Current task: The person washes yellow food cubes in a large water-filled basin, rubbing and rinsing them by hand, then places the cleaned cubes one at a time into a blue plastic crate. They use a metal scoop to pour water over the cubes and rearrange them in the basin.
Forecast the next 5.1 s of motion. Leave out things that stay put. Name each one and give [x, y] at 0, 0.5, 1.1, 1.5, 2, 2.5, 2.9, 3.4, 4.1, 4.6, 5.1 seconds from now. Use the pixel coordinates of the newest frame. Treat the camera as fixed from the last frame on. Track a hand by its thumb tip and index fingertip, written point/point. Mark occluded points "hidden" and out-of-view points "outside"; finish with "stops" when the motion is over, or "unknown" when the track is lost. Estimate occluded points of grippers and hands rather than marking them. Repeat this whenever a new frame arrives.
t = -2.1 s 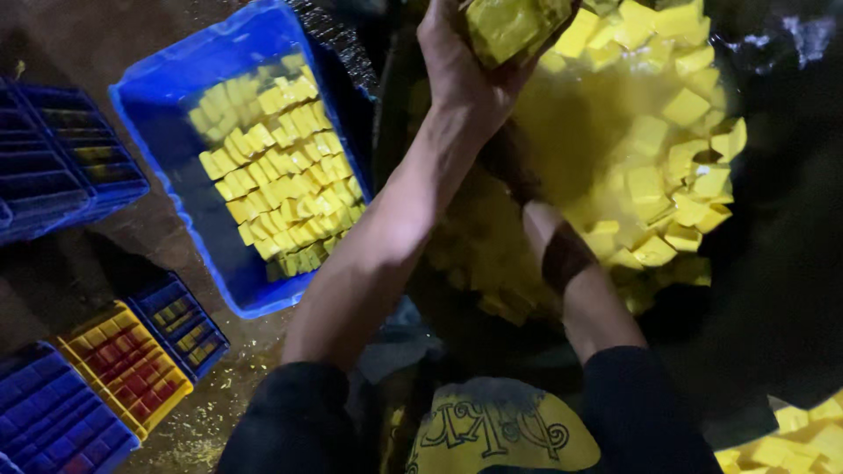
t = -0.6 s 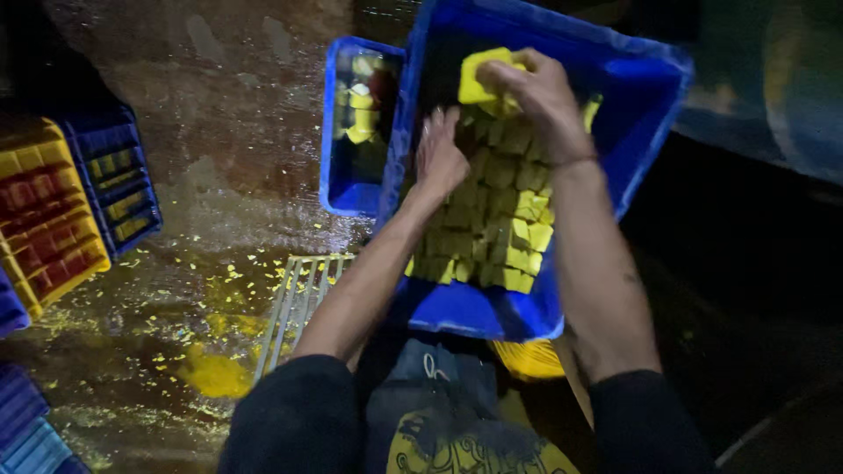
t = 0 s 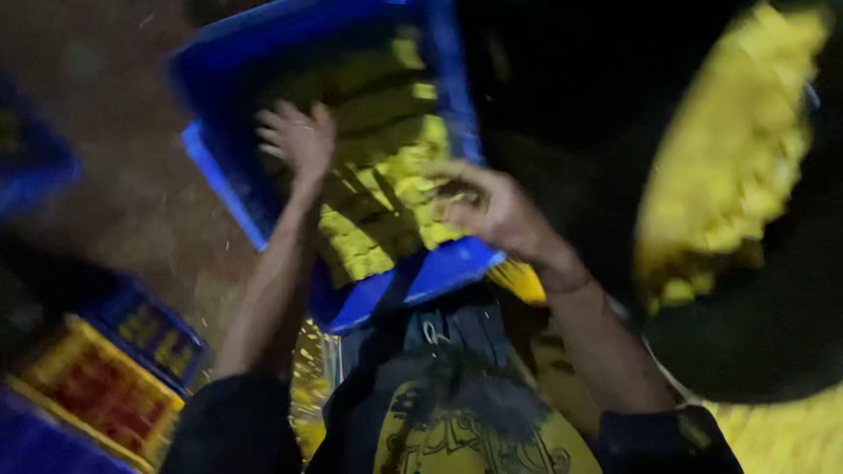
stack of yellow tofu cubes: hidden hidden hidden hidden hidden hidden hidden [671, 128] [736, 41] [588, 95] [485, 203]
small handful of yellow tofu cubes: hidden hidden hidden hidden hidden hidden hidden hidden hidden [657, 185] [544, 270]
left hand: [330, 94]/[286, 84] [628, 244]/[653, 226] [562, 191]/[570, 173] [574, 186]/[579, 169] [561, 164]/[560, 147] [560, 155]/[552, 143] [595, 119]/[587, 116] [667, 98]/[674, 92] outside [553, 87]/[584, 26] [465, 189]/[474, 156]
right hand: [452, 223]/[426, 172] [627, 259]/[627, 242] [615, 203]/[615, 199] [641, 139]/[650, 130] [655, 40]/[674, 24] [673, 67]/[714, 31] [701, 127]/[692, 116] [713, 116]/[693, 114] [578, 165]/[579, 149] [649, 190]/[640, 158] [512, 276]/[506, 226]

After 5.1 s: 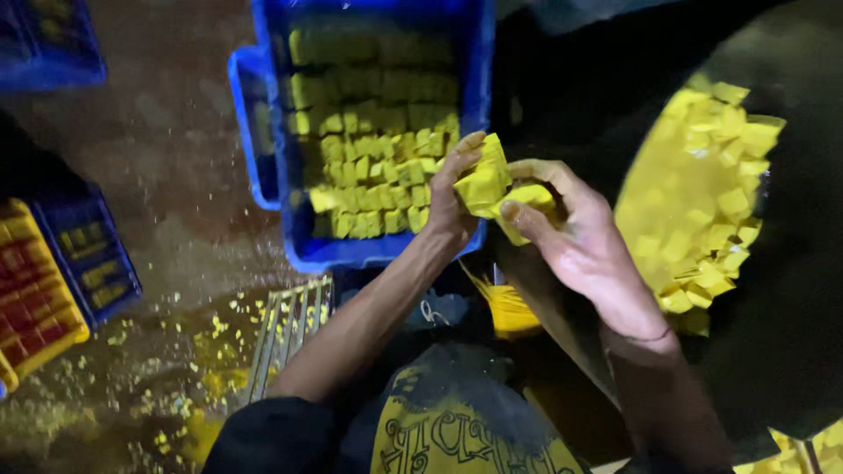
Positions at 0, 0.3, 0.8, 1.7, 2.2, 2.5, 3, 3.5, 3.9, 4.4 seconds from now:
stack of yellow tofu cubes: [483, 178] [428, 215] [415, 224] hidden hidden hidden hidden hidden hidden hidden
small handful of yellow tofu cubes: [526, 211] [430, 221] [418, 226] hidden hidden hidden hidden hidden hidden hidden
stack of yellow tofu cubes: hidden hidden hidden hidden hidden hidden [632, 196] [670, 163] [720, 112] [705, 86]
left hand: [471, 155]/[485, 137] [411, 166]/[451, 173] [407, 205]/[409, 221] [551, 226]/[566, 219] [600, 204]/[606, 194] [593, 202]/[594, 192] [638, 180]/[637, 182] [673, 132]/[691, 138] [721, 68]/[744, 73] [680, 52]/[719, 22]
right hand: [498, 206]/[504, 166] [405, 231]/[400, 178] [398, 233]/[417, 214] [553, 266]/[563, 260] [662, 172]/[675, 159] [662, 124]/[671, 120] [631, 208]/[644, 204] [645, 215]/[647, 205] [621, 196]/[629, 182] [602, 170]/[608, 150]

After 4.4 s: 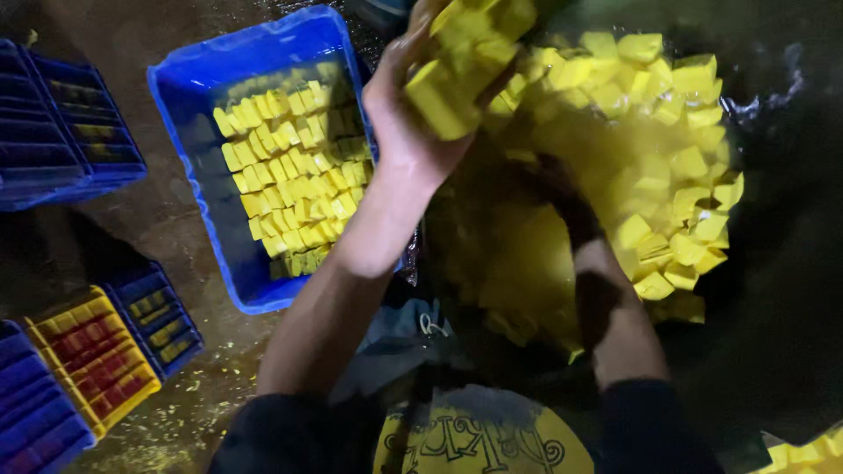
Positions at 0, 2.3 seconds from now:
right hand: [520, 157]/[526, 134] [554, 271]/[558, 253]

